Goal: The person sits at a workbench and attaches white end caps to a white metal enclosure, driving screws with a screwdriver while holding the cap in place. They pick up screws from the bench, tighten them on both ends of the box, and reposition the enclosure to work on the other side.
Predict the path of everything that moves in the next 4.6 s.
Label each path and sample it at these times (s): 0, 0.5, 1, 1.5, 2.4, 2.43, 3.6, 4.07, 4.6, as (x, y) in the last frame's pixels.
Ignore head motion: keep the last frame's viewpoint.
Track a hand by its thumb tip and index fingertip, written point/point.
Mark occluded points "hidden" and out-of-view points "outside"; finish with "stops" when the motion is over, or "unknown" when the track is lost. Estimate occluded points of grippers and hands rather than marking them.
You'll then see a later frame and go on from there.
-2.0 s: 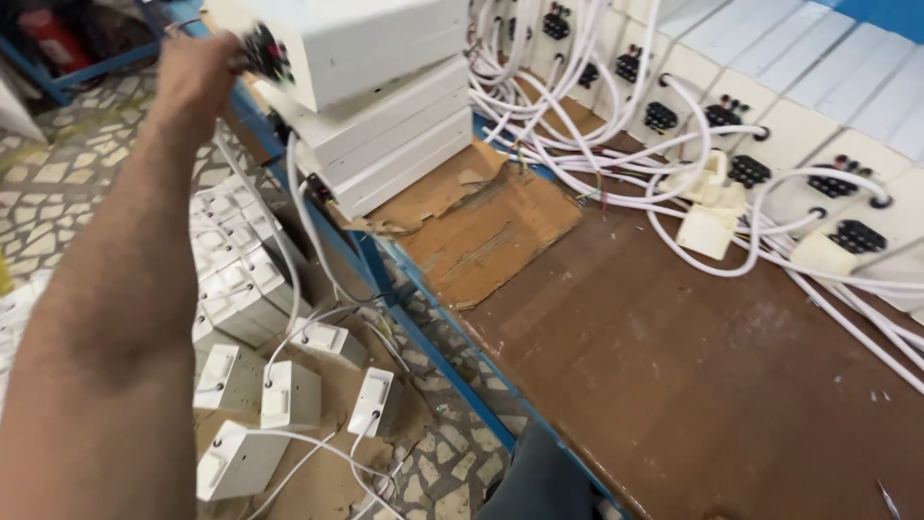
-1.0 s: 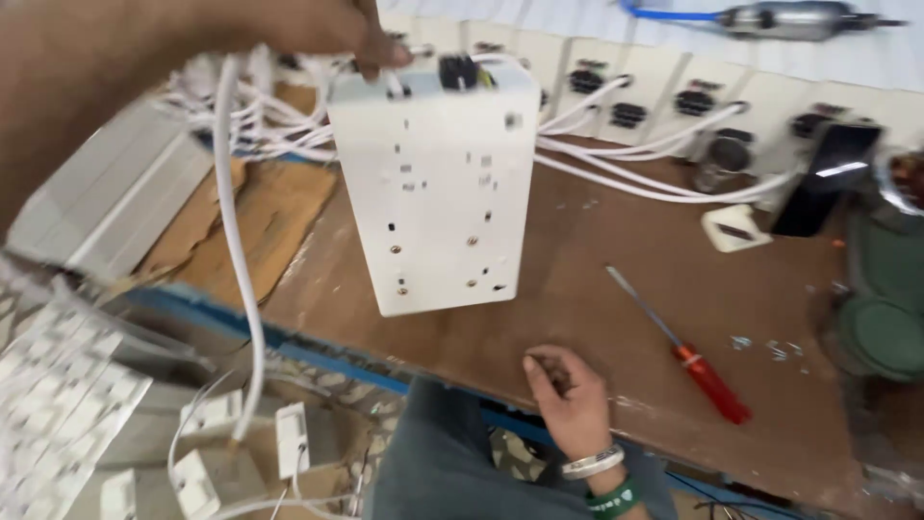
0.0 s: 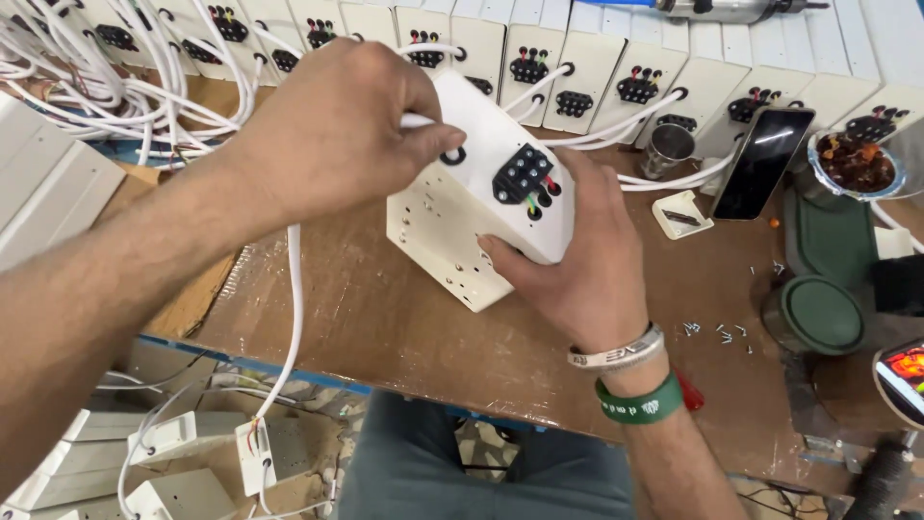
white metal enclosure with cable: (476, 195) (555, 262) (528, 270) (440, 382) (506, 302) (506, 302) (500, 273) stops
white plastic end cap: (375, 133) (375, 133) (375, 133) (375, 133) (375, 133) (375, 133) outside outside (623, 477)
left hand: (457, 143)/(427, 135) (555, 301)/(536, 280) (468, 431)/(461, 374) (345, 425)/(373, 423) (412, 231)/(409, 224) (406, 213)/(403, 204) (541, 498)/(544, 511) (592, 502)/(597, 506) (600, 475)/(608, 453)
right hand: (484, 253)/(564, 147) (544, 359)/(657, 304) (577, 376)/(659, 281) (520, 498)/(492, 427) (531, 407)/(564, 330) (531, 405)/(564, 328) (723, 336)/(725, 320) (721, 346)/(727, 337) (729, 357)/(738, 351)

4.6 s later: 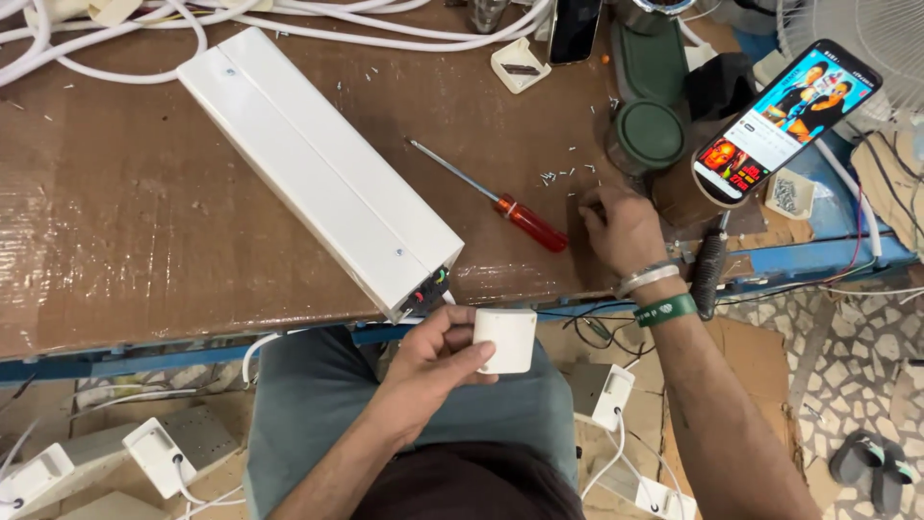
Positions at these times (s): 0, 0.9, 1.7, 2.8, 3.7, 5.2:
white plastic end cap: (505, 341) (499, 345) (498, 327) stops
right hand: (586, 210)/(592, 202) (562, 215)/(570, 208) (531, 319)/(530, 311) (553, 304)/(547, 296) (575, 254)/(579, 241) (518, 368)/(515, 358)

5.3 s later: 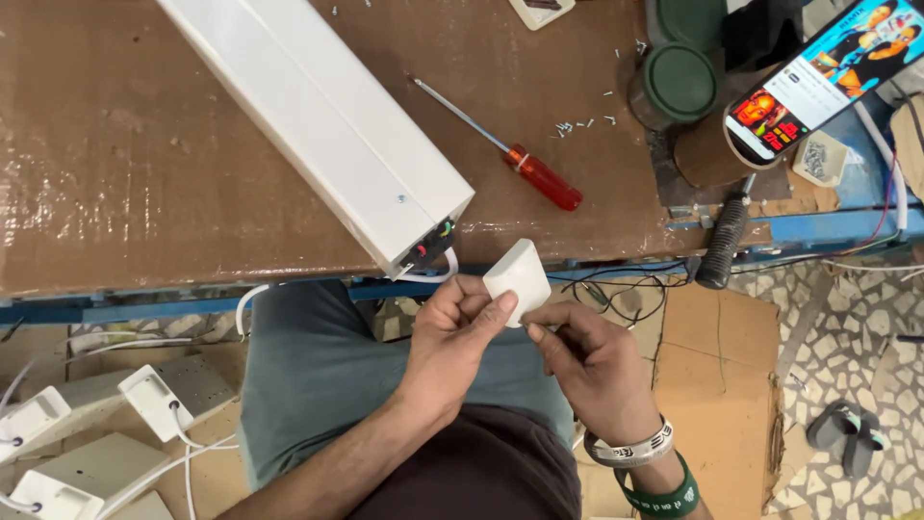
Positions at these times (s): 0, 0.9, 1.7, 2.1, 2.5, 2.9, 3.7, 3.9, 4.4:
white plastic end cap: (517, 282) (490, 314) (444, 301) (471, 292) (470, 284) (457, 251) (444, 241) stops
red-handled screwdriver: (508, 150) (508, 150) (577, 264) (614, 383) (602, 377) (595, 364) (588, 357) (587, 356) (600, 348)
small silver screw: hidden (502, 292) hidden hidden (500, 280) (491, 244) (480, 233) stops
left hand: (504, 300)/(501, 295) (449, 290)/(495, 299) (429, 310)/(443, 296) (457, 298)/(465, 284) (464, 302)/(454, 280) (449, 274)/(441, 255) (428, 265)/(439, 252) stops
right hand: (533, 334)/(532, 323) (513, 324)/(512, 295) (589, 298)/(588, 274) (636, 418)/(643, 386) (616, 412)/(634, 377) (608, 404)/(625, 369) (604, 396)/(617, 362) (602, 394)/(615, 359) (612, 382)/(633, 352)

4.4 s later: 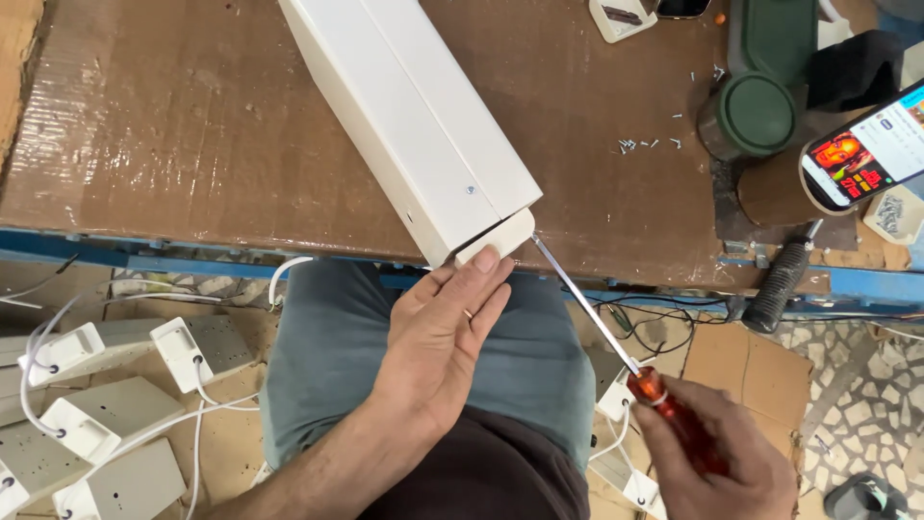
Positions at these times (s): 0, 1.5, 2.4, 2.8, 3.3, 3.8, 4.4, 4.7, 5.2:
red-handled screwdriver: (635, 370) (615, 387) (588, 408) (598, 408) (588, 401) (591, 403) (630, 412) (635, 413) (644, 401)
left hand: (478, 259)/(490, 251) (455, 261)/(481, 261) (455, 260)/(479, 259) (481, 290)/(510, 276) (481, 281)/(512, 269) (495, 281)/(505, 270) (492, 287)/(503, 271) stops
right hand: (642, 406)/(668, 379) (654, 410)/(618, 411) (591, 443)/(599, 428) (600, 445)/(604, 431) (590, 436)/(593, 424) (592, 436)/(598, 429) (637, 448)/(642, 430) (638, 446)/(648, 433) (646, 428)/(669, 406)

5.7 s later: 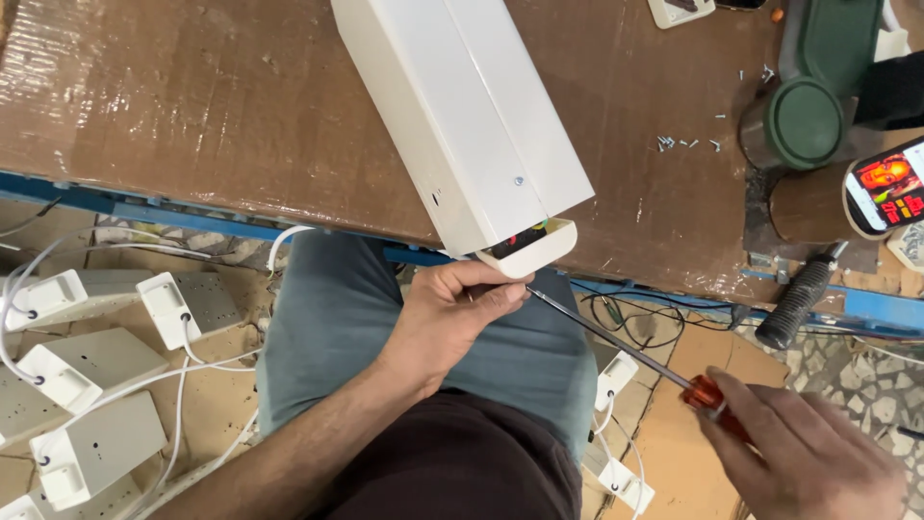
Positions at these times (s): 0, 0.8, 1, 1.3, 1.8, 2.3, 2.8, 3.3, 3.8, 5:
white plastic end cap: (530, 250) (532, 245) (532, 241) (526, 234) (531, 240) (526, 237) (527, 233) (533, 273) (543, 281) (547, 276)
red-handled screwdriver: (684, 384) (654, 390) (619, 392) (604, 393) (609, 383) (607, 396) (649, 399) (693, 402) (672, 405) (674, 384)
small silver screw: hidden (588, 239) (574, 238) (562, 237) (565, 231) (555, 243) (563, 235) (566, 251) (574, 261) (562, 243)
left hand: (516, 294)/(525, 278) (524, 285)/(532, 283) (521, 280)/(531, 281) (507, 263)/(521, 276) (496, 256)/(519, 263) (494, 251)/(492, 267) (497, 247)/(497, 256) (489, 265)/(532, 280) (498, 265)/(542, 289) (500, 261)/(548, 290)
right hand: (711, 422)/(731, 385) (653, 422)/(644, 405) (617, 422)/(603, 413) (599, 422)/(586, 411) (607, 414)/(595, 400) (600, 426)/(595, 412) (637, 418)/(678, 388) (693, 452)/(695, 407) (667, 432)/(693, 404) (685, 424)/(709, 384)

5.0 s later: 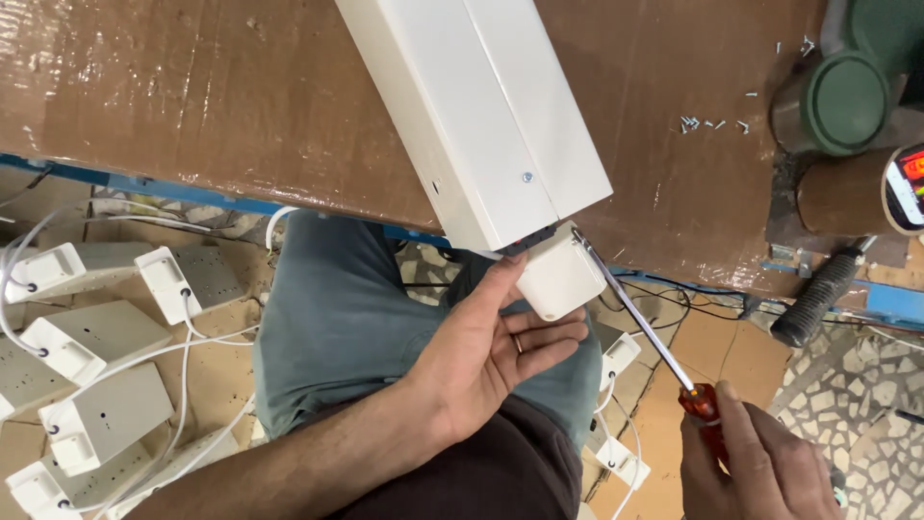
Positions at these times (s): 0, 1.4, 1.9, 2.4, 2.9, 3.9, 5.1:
white plastic end cap: (559, 272) (559, 268) (568, 255) (531, 260) (522, 257) (537, 223) (537, 228)
red-handled screwdriver: (689, 386) (680, 385) (722, 409) (657, 400) (639, 386) (650, 386) (656, 390)
small silver screw: (576, 234) (576, 234) (598, 255) (570, 263) (569, 261) (579, 223) (585, 223)
left hand: (509, 255)/(559, 285) (513, 253)/(566, 283) (547, 277)/(552, 269) (532, 292)/(520, 259) (531, 292)/(518, 245) (530, 247)/(531, 222) (511, 259)/(532, 234)
right hand: (698, 427)/(727, 388) (674, 415)/(713, 380) (725, 436)/(757, 406) (687, 433)/(668, 412) (642, 413)/(656, 385) (661, 421)/(677, 399) (678, 424)/(670, 410)

